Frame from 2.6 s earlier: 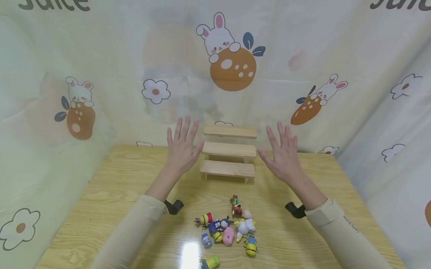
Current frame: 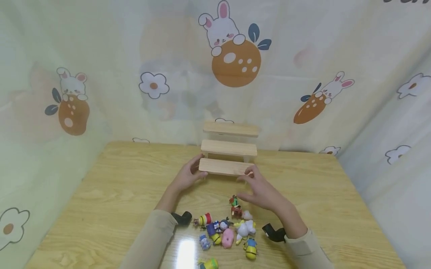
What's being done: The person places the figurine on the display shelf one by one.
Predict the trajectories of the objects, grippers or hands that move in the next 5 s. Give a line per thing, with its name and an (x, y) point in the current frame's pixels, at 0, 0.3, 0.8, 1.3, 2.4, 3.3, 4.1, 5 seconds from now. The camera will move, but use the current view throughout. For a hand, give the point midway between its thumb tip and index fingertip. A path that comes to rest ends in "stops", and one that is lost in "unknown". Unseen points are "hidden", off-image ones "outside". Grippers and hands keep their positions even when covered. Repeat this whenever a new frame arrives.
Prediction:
fox figurine in green shirt: (235, 207) (235, 207) (235, 206) (236, 208) (233, 195) (234, 189) stops
right hand: (243, 187) (240, 199) (240, 205) (240, 207) (236, 194) (239, 188) stops

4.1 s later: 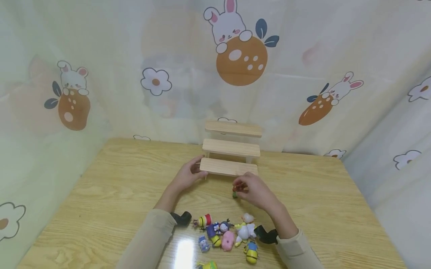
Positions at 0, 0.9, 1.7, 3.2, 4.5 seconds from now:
fox figurine in green shirt: (236, 191) (236, 190) (234, 188) (213, 139) (214, 136)
right hand: (241, 189) (241, 187) (239, 182) (218, 132) (225, 128)

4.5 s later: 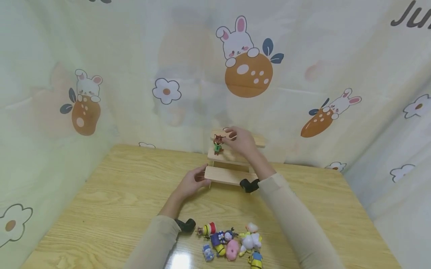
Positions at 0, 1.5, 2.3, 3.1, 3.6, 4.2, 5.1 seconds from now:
small pale pink and white figurine: (252, 227) (251, 226) (245, 206) (244, 204) (242, 207) (241, 205) (228, 133)
right hand: (230, 136) (254, 225) (249, 204) (249, 202) (248, 205) (246, 201) (239, 132)

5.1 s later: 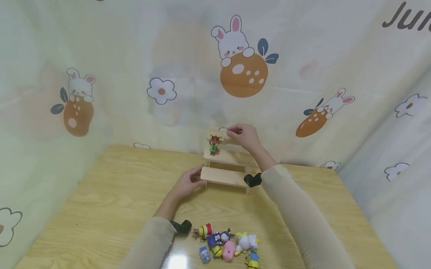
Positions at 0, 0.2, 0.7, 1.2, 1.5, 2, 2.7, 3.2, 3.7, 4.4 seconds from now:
white and yellow Pikachu figurine: (246, 243) (246, 243) (246, 243) (246, 243) (246, 243) (246, 243) (246, 243) (246, 243) (248, 244) (242, 217)
right hand: (235, 132) (230, 129) (228, 128) (228, 129) (227, 129) (229, 128) (250, 155) (250, 213) (250, 229) (247, 212)

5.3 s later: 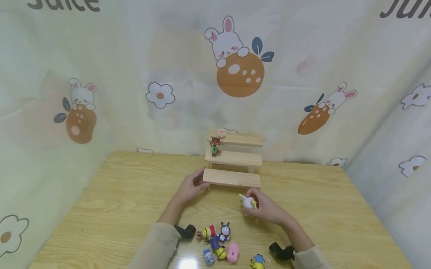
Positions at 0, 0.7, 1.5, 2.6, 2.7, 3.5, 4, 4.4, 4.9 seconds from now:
white and yellow Pikachu figurine: (249, 204) (250, 205) (247, 201) (247, 140) (246, 137) (234, 130) stops
right hand: (250, 203) (251, 195) (251, 198) (252, 140) (250, 137) (239, 129) stops

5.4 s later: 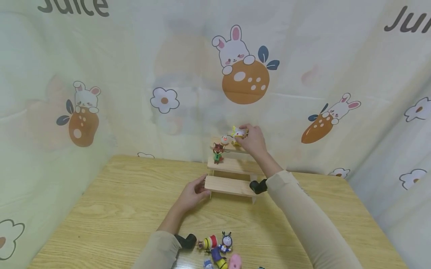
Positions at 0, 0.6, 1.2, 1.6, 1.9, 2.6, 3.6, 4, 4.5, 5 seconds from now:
minion figurine in light blue overalls: outside outside outside outside outside (258, 250) (254, 222) stops
right hand: (244, 133) (269, 132) (255, 214) (257, 263) outside (262, 248) (255, 224) (257, 220) stops

